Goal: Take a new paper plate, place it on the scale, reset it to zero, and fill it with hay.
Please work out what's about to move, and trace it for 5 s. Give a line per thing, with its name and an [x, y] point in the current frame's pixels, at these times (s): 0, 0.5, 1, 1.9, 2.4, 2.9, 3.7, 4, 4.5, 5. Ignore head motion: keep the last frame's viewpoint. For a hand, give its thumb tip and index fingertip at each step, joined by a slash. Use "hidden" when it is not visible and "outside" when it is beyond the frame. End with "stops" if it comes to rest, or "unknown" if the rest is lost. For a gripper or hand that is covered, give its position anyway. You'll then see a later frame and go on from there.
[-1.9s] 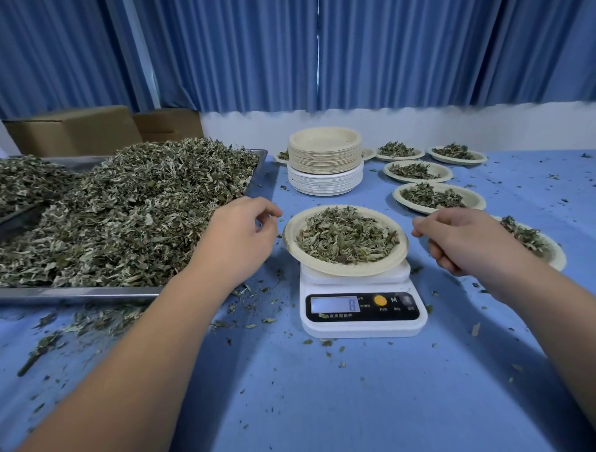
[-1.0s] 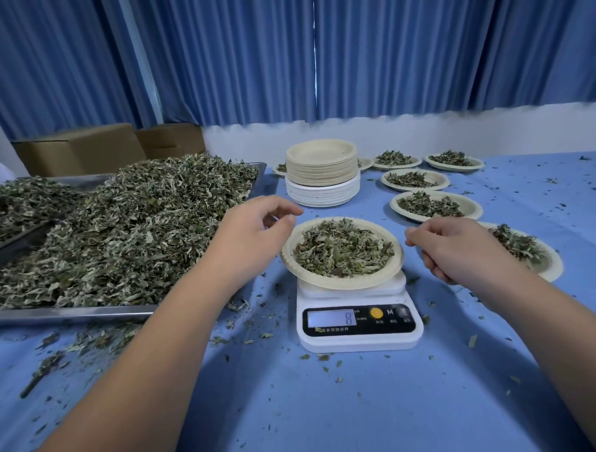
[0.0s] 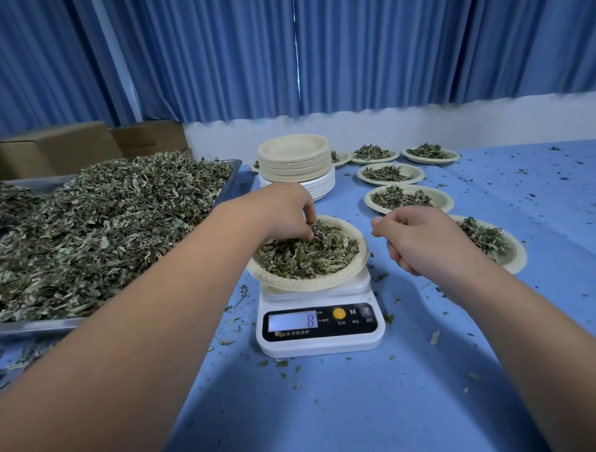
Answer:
pinch of hay: hidden hidden hidden [301, 219] [282, 207] [297, 227] [279, 212] [266, 209] hidden hidden
left hand: [316, 234]/[316, 220] [328, 238]/[332, 214] [316, 231]/[329, 228] [293, 212]/[308, 209] [269, 212]/[277, 203] [298, 227]/[296, 222] [274, 208]/[280, 202] [262, 205]/[269, 195] [227, 217]/[235, 198] [158, 263]/[173, 244]

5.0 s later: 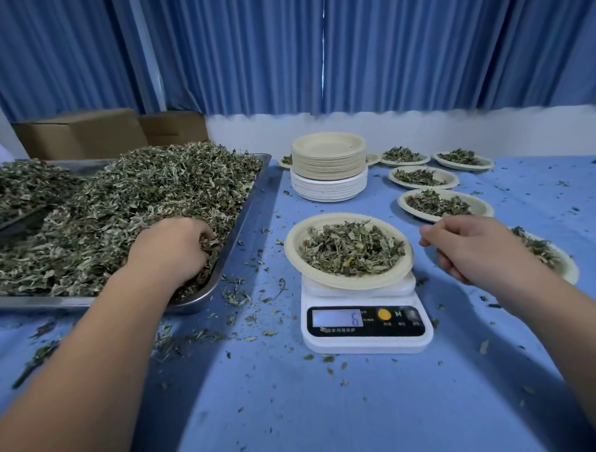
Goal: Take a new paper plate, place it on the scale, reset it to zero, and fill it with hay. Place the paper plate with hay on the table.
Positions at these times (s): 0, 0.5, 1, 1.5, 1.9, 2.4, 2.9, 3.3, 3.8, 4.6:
beige paper plate: [349, 250] [349, 250] [349, 250] [349, 250] [349, 250] [349, 250] [372, 236] [450, 188] [524, 197] [503, 184]
pinch of hay: hidden [200, 214] [266, 186] hidden hidden hidden hidden hidden hidden hidden
left hand: [198, 251]/[212, 233] [195, 213]/[212, 205] [275, 188]/[290, 176] [337, 192]/[358, 180] [238, 206]/[249, 198] [288, 219]/[280, 223] [306, 214]/[322, 217] [357, 158]/[369, 155] [362, 173]/[367, 168] [373, 176]/[382, 170]
right hand: [421, 224]/[422, 247] [424, 224]/[426, 248] [423, 219]/[424, 243] [424, 218]/[423, 242] [424, 221]/[423, 245] [412, 232]/[408, 249] [423, 230]/[421, 224] [510, 194]/[505, 192] [571, 204]/[570, 202] [540, 192]/[539, 192]

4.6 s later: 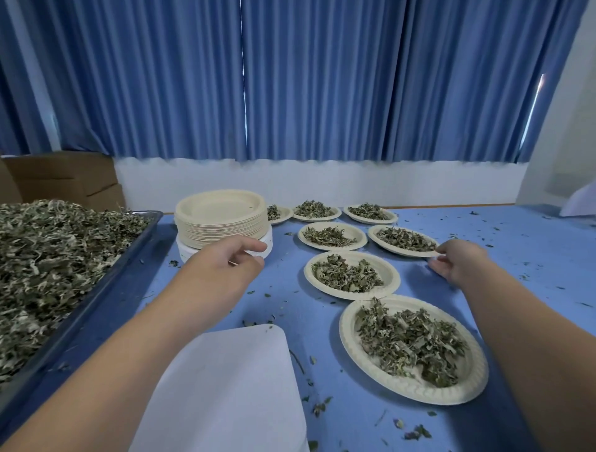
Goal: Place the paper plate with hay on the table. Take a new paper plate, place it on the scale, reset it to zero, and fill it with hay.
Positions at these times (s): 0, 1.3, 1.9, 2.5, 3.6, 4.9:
beige paper plate: hidden [198, 206] [196, 207] [187, 199] [193, 400] [219, 397]
left hand: [259, 254]/[269, 247] [94, 345]/[114, 358] [83, 346]/[101, 360] [81, 341]/[102, 355] [28, 321]/[50, 306] [66, 356]/[43, 344]
right hand: [437, 251]/[436, 250] [220, 224]/[223, 210] [218, 221]/[214, 232] [203, 200]/[201, 203] [270, 442]/[233, 440] [304, 341]/[296, 367]

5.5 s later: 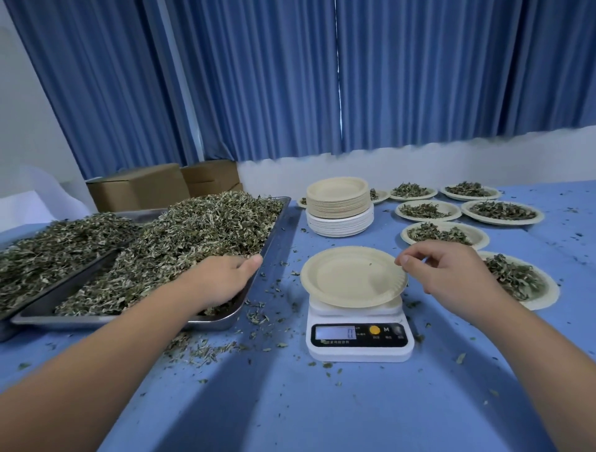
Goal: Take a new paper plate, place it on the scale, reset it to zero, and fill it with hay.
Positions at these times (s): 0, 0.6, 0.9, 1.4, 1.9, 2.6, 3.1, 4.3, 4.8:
handful of hay: hidden hidden hidden [223, 287] [266, 241] [348, 278] stops
left hand: [262, 254]/[249, 259] [259, 299]/[235, 302] [252, 293]/[236, 303] [244, 282]/[232, 298] [283, 230]/[276, 247] [369, 236]/[363, 238] [274, 260]/[248, 265] [256, 286]/[238, 291] [251, 276]/[230, 295]

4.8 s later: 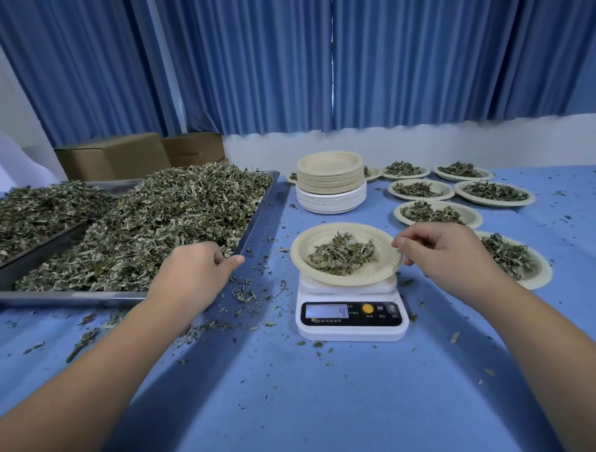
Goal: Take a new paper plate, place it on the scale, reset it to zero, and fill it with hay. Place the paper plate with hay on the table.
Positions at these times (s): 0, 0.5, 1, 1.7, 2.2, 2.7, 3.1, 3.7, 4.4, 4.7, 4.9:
beige paper plate: [346, 253] [346, 253] [346, 253] [346, 253] [346, 253] [346, 255] [360, 242] [489, 199] [544, 234] [544, 232] [537, 226]
handful of hay: hidden [217, 248] [321, 217] [346, 242] hidden hidden hidden hidden hidden hidden hidden
left hand: [238, 251]/[215, 270] [239, 219]/[220, 238] [342, 182]/[323, 197] [329, 193]/[332, 205] [289, 226]/[294, 228] [289, 226]/[271, 256] [301, 219]/[304, 256] [312, 227]/[323, 234] [314, 235]/[327, 242] stops
right hand: [399, 239]/[392, 248] [400, 237]/[392, 247] [402, 234]/[394, 243] [400, 235]/[395, 245] [411, 231]/[407, 250] [394, 245]/[393, 259] [402, 241]/[404, 235] [541, 211]/[540, 209] [582, 245]/[582, 246] [578, 242]/[580, 245] [567, 249]/[568, 244]

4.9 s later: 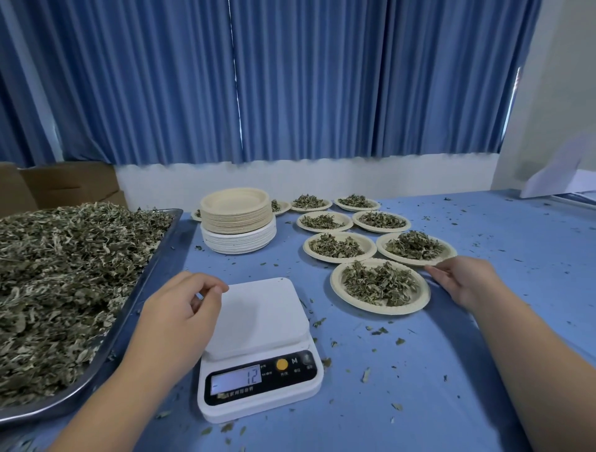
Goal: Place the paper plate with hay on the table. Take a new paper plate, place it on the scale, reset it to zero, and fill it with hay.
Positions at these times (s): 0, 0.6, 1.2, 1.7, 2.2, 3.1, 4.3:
beige paper plate: [235, 201] [235, 201] [235, 201] [228, 202] [227, 202] [225, 196] [247, 307]
left hand: [214, 290]/[230, 296] [195, 288]/[207, 283] [195, 288]/[209, 292] [188, 286]/[200, 292] [191, 290]/[200, 291] [191, 290]/[200, 288] [134, 272]/[148, 262]
right hand: [438, 269]/[438, 264] [383, 243]/[378, 240] [236, 205]/[234, 200] [243, 216]/[241, 217] [235, 206]/[235, 211] [231, 198]/[232, 201] [283, 330]/[267, 327]

